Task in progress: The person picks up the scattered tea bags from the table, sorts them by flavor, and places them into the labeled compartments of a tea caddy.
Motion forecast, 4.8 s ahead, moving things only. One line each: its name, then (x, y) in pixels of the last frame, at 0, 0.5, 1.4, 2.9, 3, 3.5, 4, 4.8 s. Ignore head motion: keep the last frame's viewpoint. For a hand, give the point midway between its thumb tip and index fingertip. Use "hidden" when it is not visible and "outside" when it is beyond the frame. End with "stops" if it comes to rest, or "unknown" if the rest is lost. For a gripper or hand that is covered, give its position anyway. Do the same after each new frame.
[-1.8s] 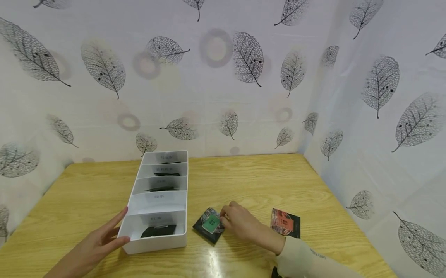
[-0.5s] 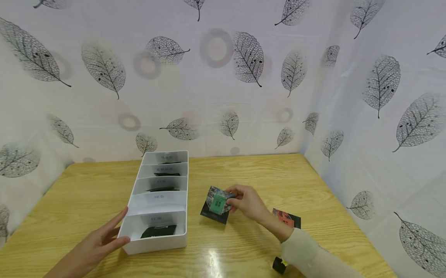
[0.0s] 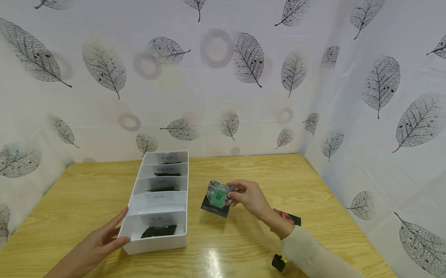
black tea bag with green label: (218, 198) (217, 197) (169, 187) (158, 210) stops
right hand: (226, 191) (225, 189) (178, 182) (166, 209) (168, 206) (209, 189) (250, 188) (277, 213)

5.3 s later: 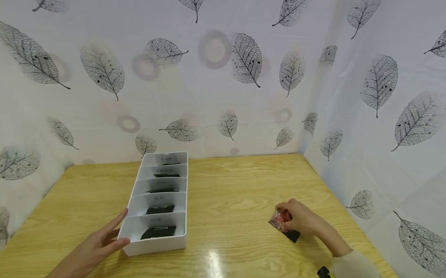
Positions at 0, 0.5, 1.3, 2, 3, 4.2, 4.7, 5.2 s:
black tea bag with red label: (285, 225) (288, 225) (287, 223) (280, 214) (249, 200) (173, 207) (147, 231) (155, 234)
right hand: (278, 219) (281, 215) (285, 220) (285, 204) (258, 190) (182, 194) (159, 223) (166, 233)

